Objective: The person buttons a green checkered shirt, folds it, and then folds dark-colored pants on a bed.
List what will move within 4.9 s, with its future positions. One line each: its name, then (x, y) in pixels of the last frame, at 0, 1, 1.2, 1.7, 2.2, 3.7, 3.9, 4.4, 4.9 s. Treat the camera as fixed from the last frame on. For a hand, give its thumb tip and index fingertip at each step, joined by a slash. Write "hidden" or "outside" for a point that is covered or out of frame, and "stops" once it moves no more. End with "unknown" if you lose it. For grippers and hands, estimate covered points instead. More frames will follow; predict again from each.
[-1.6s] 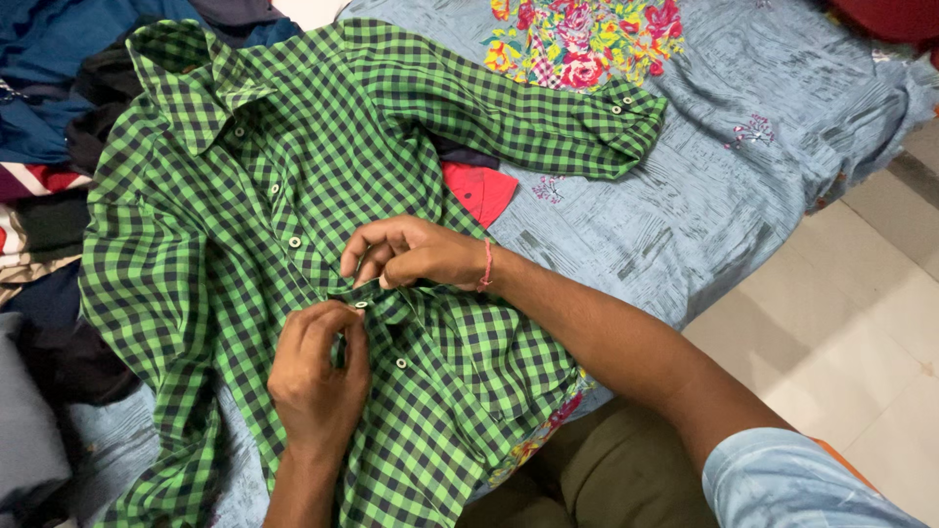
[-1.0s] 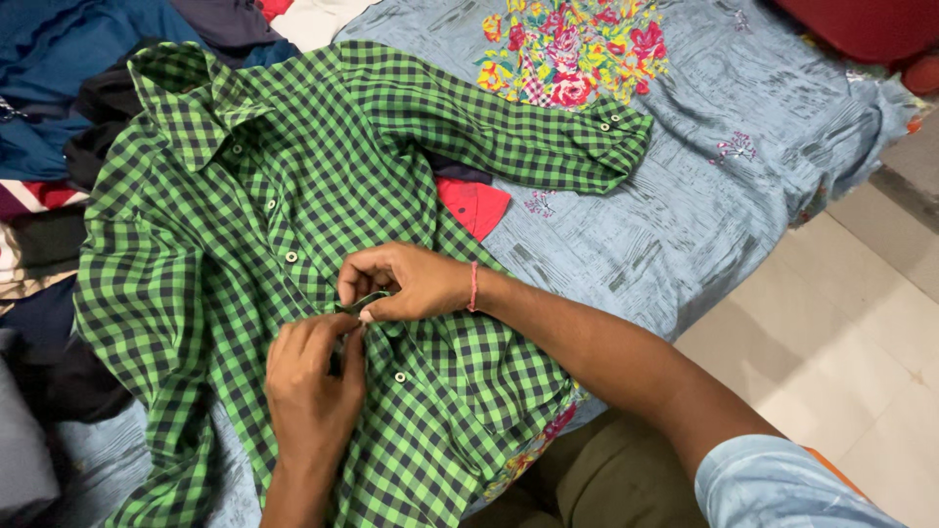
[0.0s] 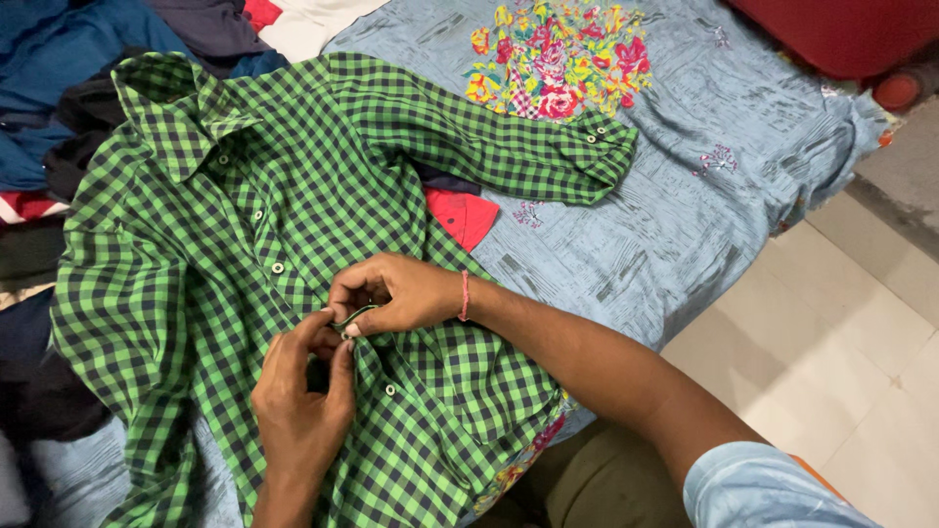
left hand: (345, 346)/(328, 315) (342, 346)/(330, 334) (331, 348)/(327, 336) (340, 355)/(333, 338) (337, 350)/(330, 338) (323, 353)/(316, 337) (321, 352)/(316, 339) (317, 361)/(318, 345) (321, 354)/(316, 344)
right hand: (351, 337)/(340, 324) (349, 321)/(342, 329) (354, 337)/(336, 328) (368, 354)/(331, 330) (353, 348)/(334, 333) (343, 347)/(332, 330) (343, 348)/(332, 334) (340, 356)/(332, 335) (346, 350)/(347, 335)

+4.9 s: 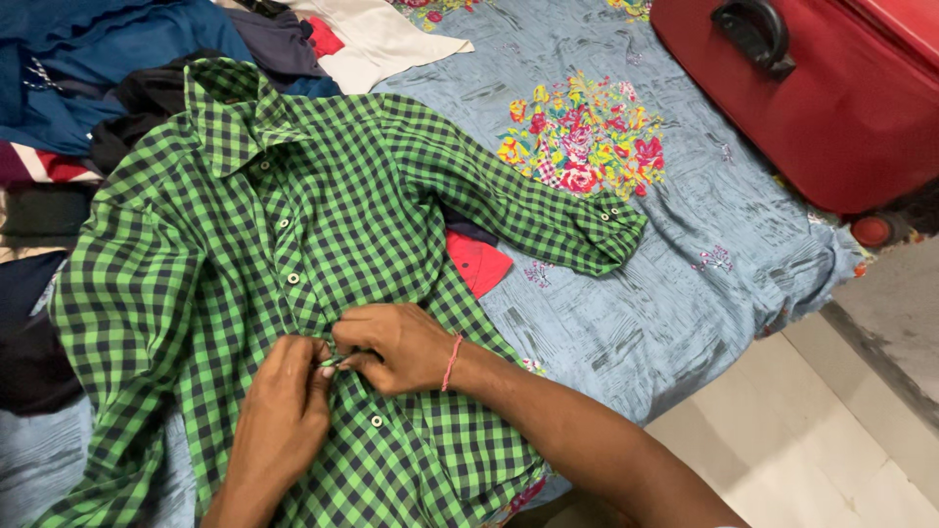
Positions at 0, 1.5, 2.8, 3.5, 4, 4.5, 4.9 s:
right hand: (350, 365)/(355, 351) (346, 348)/(360, 351) (351, 343)/(344, 346) (344, 354)/(335, 344) (342, 354)/(331, 343) (344, 355)/(337, 344) (347, 358)/(341, 351)

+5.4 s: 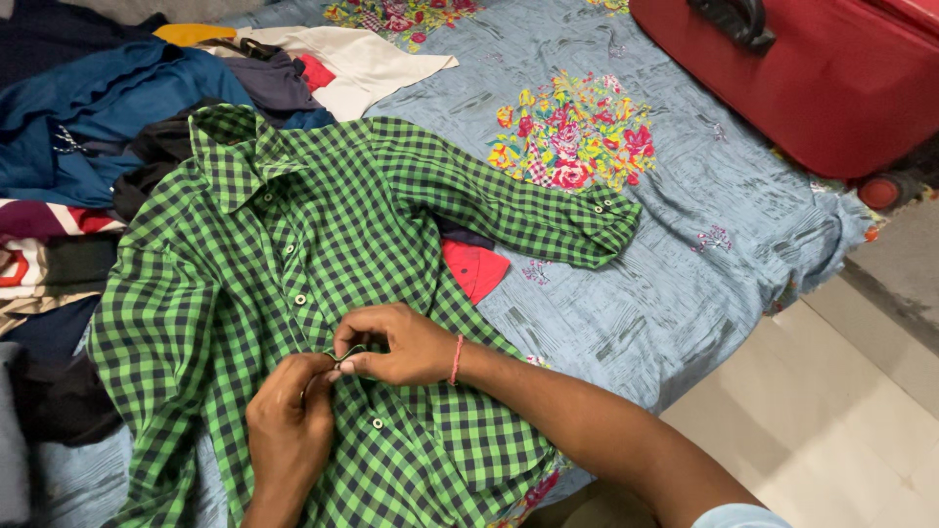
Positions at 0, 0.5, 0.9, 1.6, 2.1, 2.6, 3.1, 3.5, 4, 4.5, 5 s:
left hand: (329, 371)/(329, 366) (343, 367)/(336, 370) (334, 369)/(330, 358) (348, 376)/(341, 373) (342, 371)/(339, 368) (340, 373)/(331, 363) (342, 377)/(331, 373) (345, 376)/(333, 378) (340, 378)/(332, 380) (339, 372)/(333, 361) (344, 379)/(337, 373)
right hand: (348, 369)/(342, 356) (363, 366)/(348, 357) (357, 371)/(349, 360) (363, 373)/(345, 361) (353, 372)/(344, 356) (358, 364)/(346, 357) (358, 367)/(345, 359) (348, 373)/(343, 364) (364, 367)/(348, 359) (372, 360)/(348, 358) (358, 372)/(354, 359)

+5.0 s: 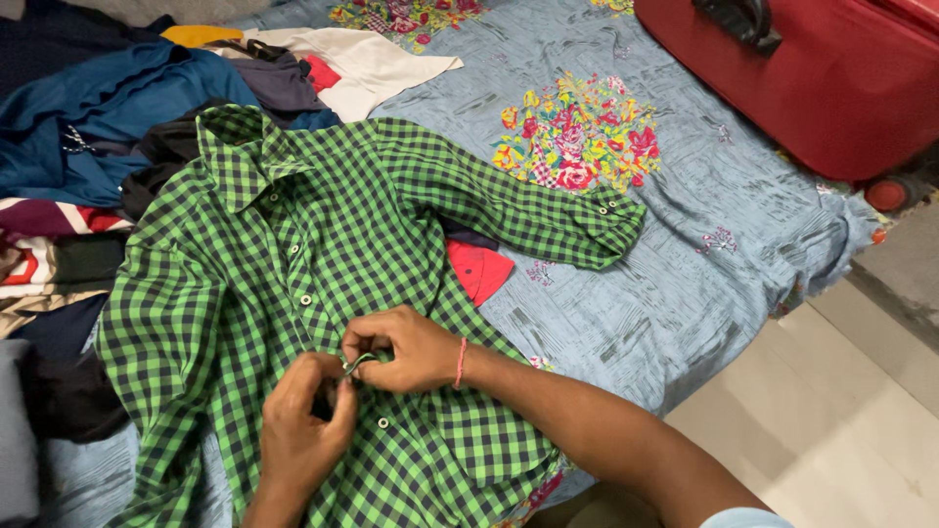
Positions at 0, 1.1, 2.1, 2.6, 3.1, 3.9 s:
left hand: (347, 380)/(339, 374) (363, 386)/(360, 375) (402, 432)/(385, 399) (335, 427)/(374, 378) (333, 396)/(341, 380) (368, 387)/(358, 365)
right hand: (361, 373)/(357, 359) (380, 381)/(367, 371) (373, 355)/(376, 356) (394, 351)/(379, 348) (396, 335)/(396, 331) (370, 368)/(371, 366)

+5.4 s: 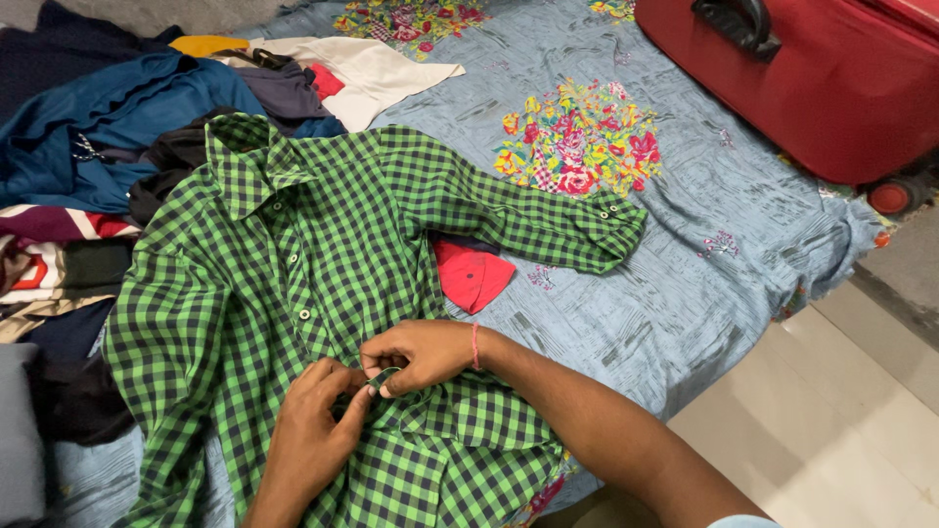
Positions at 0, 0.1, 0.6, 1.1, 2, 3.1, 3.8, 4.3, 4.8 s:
green checkered shirt: (333, 321) (333, 321) (333, 321) (337, 319) (318, 320) (335, 318) (342, 322) (343, 328) (339, 352)
left hand: (370, 390)/(360, 389) (370, 391)/(362, 388) (369, 392)/(361, 388) (383, 412)/(371, 391) (293, 382)/(290, 348) (362, 405)/(324, 378) (364, 455)/(355, 448) (349, 455)/(348, 445) (360, 469)/(357, 463)
right hand: (386, 397)/(383, 381) (385, 396)/(382, 380) (386, 396)/(383, 380) (389, 332)/(384, 328) (397, 325)/(386, 317) (417, 362)/(385, 345) (399, 335)/(397, 324) (410, 356)/(402, 343) (402, 410)/(389, 391)

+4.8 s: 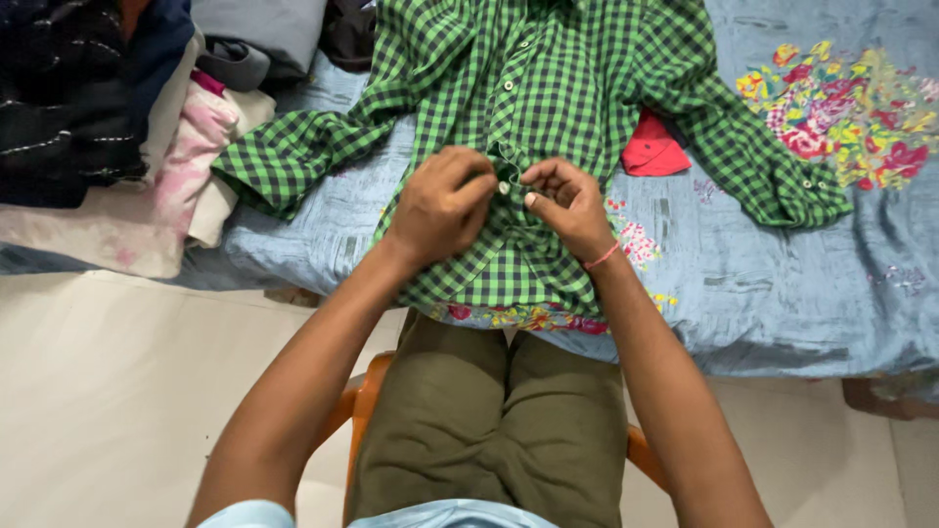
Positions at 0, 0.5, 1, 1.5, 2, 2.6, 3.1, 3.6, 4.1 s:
green checkered shirt: (522, 103) (506, 123) (520, 115) (530, 123) (531, 128) stops
left hand: (489, 191)/(493, 180) (481, 216)/(493, 196) (522, 225)/(523, 215) (522, 237)/(526, 224) (527, 242)/(524, 230) stops
right hand: (528, 197)/(528, 177) (531, 194)/(533, 179) (541, 232)/(553, 199) (554, 239)/(547, 225) (546, 229)/(551, 218) (538, 244)/(537, 229) stops

